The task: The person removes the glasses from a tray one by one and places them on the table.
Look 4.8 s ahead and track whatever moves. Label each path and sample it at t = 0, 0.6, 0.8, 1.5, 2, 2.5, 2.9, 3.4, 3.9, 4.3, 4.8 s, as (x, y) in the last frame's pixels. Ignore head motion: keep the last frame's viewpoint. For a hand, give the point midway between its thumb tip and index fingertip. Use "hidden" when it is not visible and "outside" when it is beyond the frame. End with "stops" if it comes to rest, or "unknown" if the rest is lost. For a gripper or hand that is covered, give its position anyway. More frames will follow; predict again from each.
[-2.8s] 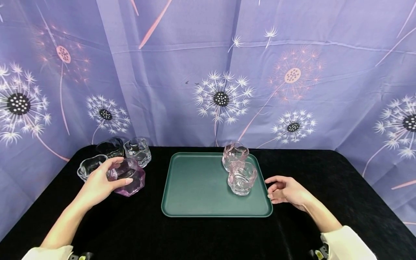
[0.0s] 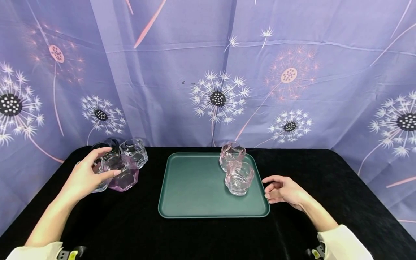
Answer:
left hand: (118, 159) (141, 154) (158, 154) (199, 157) (217, 153) (228, 150) (235, 149) stops

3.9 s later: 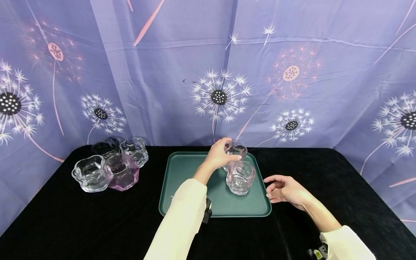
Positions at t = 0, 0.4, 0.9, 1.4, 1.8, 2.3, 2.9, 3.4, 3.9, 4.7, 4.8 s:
pink wavy glass: (235, 156) (234, 156) (234, 156) (229, 155) (229, 156) (226, 157) (217, 158) (206, 161) (185, 170) (141, 189) (134, 193)
left hand: (238, 148) (237, 147) (237, 148) (232, 149) (232, 150) (230, 150) (221, 151) (209, 154) (188, 163) (146, 181) (138, 186)

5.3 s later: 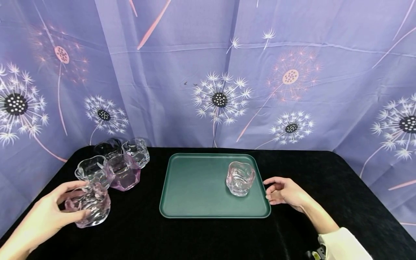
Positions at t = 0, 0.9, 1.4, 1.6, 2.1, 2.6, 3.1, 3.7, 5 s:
pink wavy glass: (89, 204) (74, 201) stops
left hand: (92, 196) (73, 195) (73, 191) (73, 190) (65, 184) (73, 171) (129, 162) (189, 165) (248, 172)

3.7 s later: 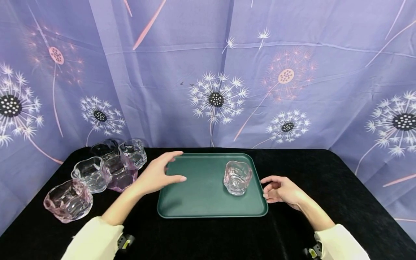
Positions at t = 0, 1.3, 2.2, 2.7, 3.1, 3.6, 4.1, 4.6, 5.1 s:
pale pink wavy glass: (238, 178) (238, 178) (237, 179) (234, 182) (226, 179) (198, 175) (163, 177) (129, 190) (111, 201)
left hand: (187, 165) (245, 171) (241, 172) (238, 175) (230, 174) (201, 171) (166, 173) (132, 185) (114, 196)

